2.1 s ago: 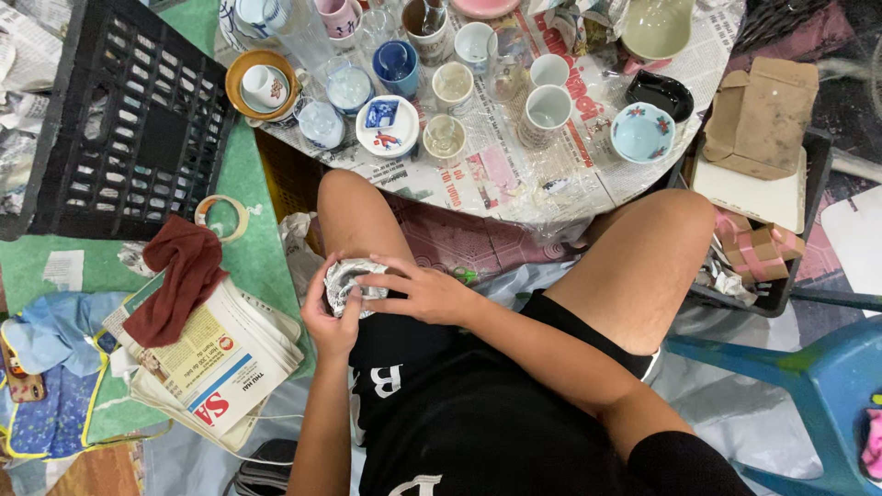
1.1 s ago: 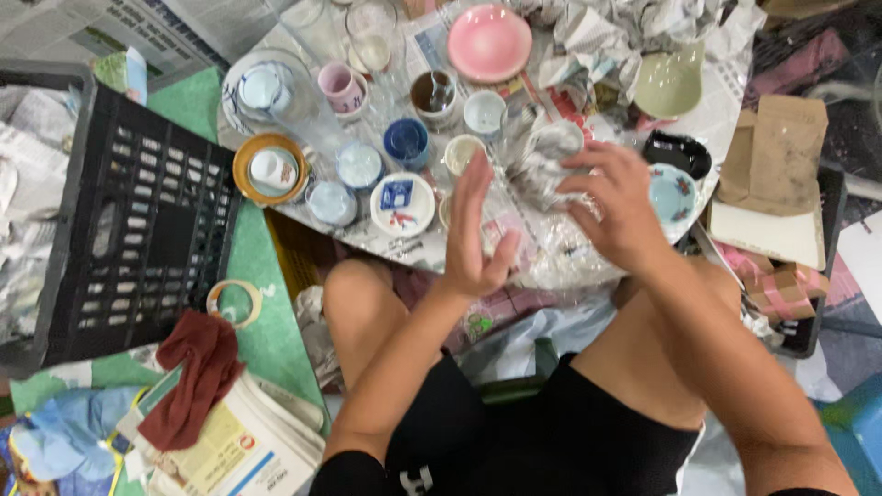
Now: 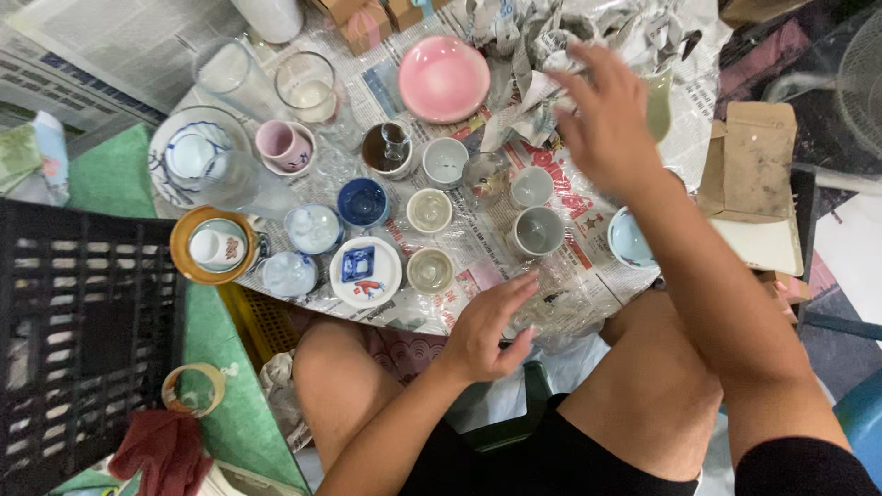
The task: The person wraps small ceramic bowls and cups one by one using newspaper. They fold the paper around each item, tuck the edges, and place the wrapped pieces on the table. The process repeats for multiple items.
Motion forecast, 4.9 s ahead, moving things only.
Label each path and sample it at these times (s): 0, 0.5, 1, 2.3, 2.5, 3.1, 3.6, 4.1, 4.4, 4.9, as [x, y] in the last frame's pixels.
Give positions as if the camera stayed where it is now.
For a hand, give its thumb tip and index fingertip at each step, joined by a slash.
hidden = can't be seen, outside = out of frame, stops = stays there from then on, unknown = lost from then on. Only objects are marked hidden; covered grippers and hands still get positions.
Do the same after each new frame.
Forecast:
newspaper sheet: hidden hidden hidden outside outside [477, 402] [486, 361] [470, 341] [470, 343] [457, 369]
left hand: [529, 331]/[530, 285] [445, 406]/[435, 375] outside outside outside [449, 393]/[465, 386] [486, 357]/[466, 323] [448, 330]/[445, 319] [427, 328]/[431, 322] [390, 330]/[395, 351]
right hand: [558, 116]/[552, 79] [424, 461]/[377, 415] outside outside outside [456, 427]/[441, 368] [510, 414]/[469, 301] [512, 323]/[488, 311] [503, 330]/[498, 316] [490, 369]/[485, 346]

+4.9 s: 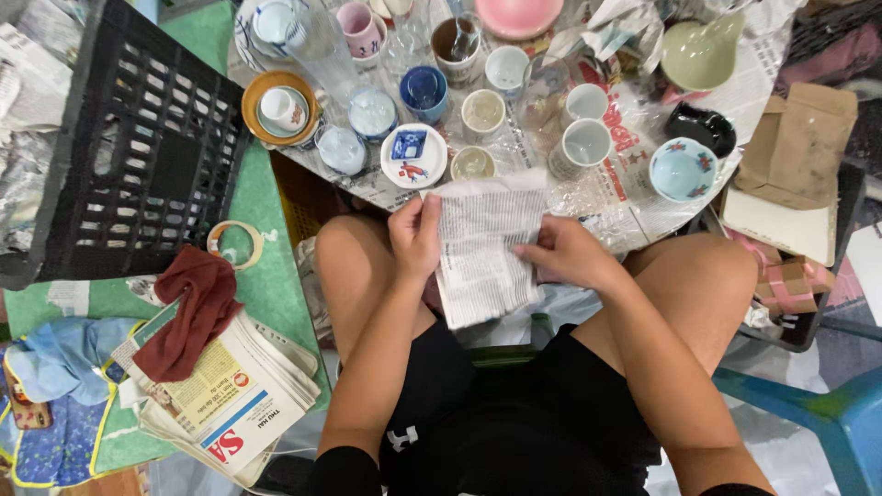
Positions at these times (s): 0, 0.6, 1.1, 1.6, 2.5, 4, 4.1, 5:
newspaper sheet: [488, 248] [468, 212] [453, 238] [405, 313] [453, 306] [434, 309] [420, 316] [386, 306]
small glossy black dish: [701, 128] [701, 128] [701, 128] [701, 128] [701, 128] [746, 94] [716, 90] [438, 335]
left hand: [437, 198]/[436, 222] [493, 233]/[474, 235] [371, 232]/[357, 235] [312, 300]/[265, 279] [497, 244]/[489, 236] [473, 238]/[468, 229] [457, 239]/[451, 229] [393, 318]/[367, 288]
right hand: [517, 251]/[515, 237] [469, 269]/[489, 213] [530, 217]/[527, 214] [473, 257]/[486, 262] [613, 126]/[597, 121] [781, 94]/[791, 82] [751, 100]/[763, 85] [457, 313]/[459, 306]

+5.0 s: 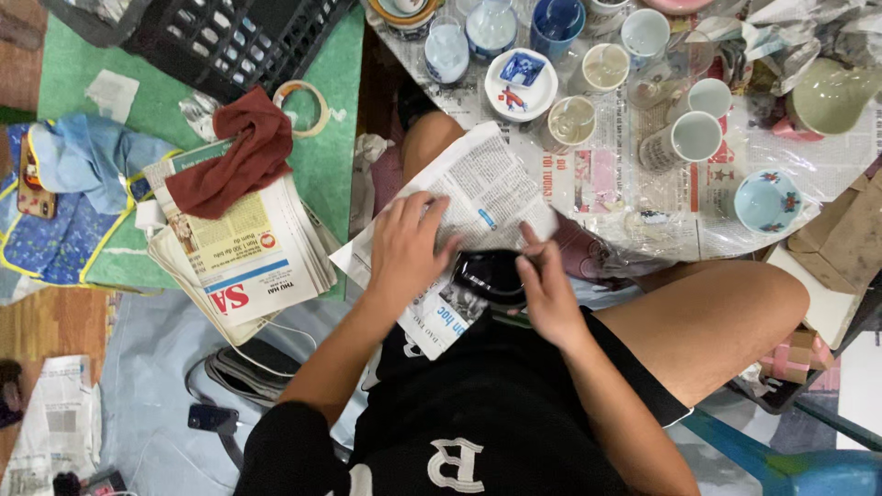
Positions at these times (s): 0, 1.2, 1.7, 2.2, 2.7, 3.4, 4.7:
newspaper sheet: [455, 227] [434, 278] [474, 271] [449, 265] [425, 269] [431, 263] [454, 253]
small glossy black dish: [492, 276] [438, 254] [457, 251] hidden hidden hidden hidden
left hand: [456, 242]/[445, 202] [373, 257]/[368, 240] [446, 304]/[437, 258] [453, 301]/[440, 259] [378, 273]/[372, 269] [420, 289]/[398, 284] [439, 275]/[437, 267]
right hand: [520, 262]/[524, 256] [454, 241]/[451, 227] [500, 213]/[530, 182] [456, 277]/[449, 252] [448, 289]/[445, 250] [443, 269]/[456, 253] [497, 294]/[486, 237]

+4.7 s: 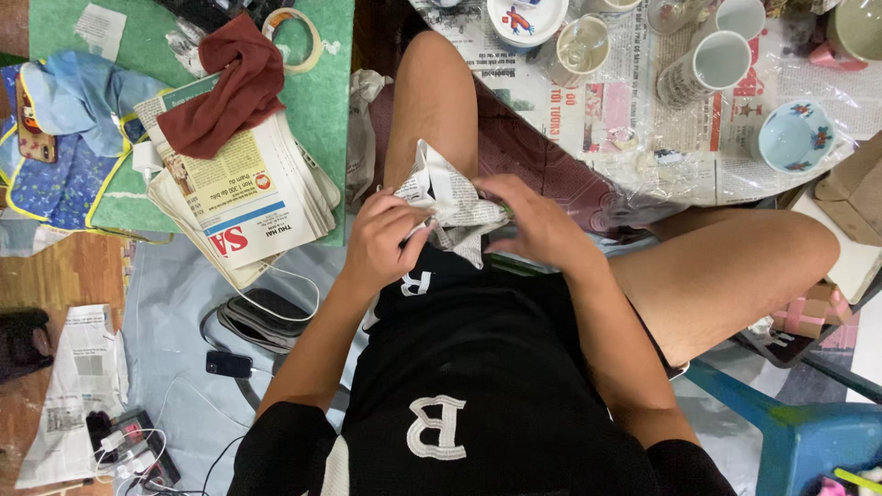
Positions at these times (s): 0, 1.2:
newspaper sheet: [446, 204] [433, 188]
left hand: [430, 227]/[428, 219] [443, 238]/[444, 209]
right hand: [492, 249]/[480, 186] [444, 206]/[456, 153]

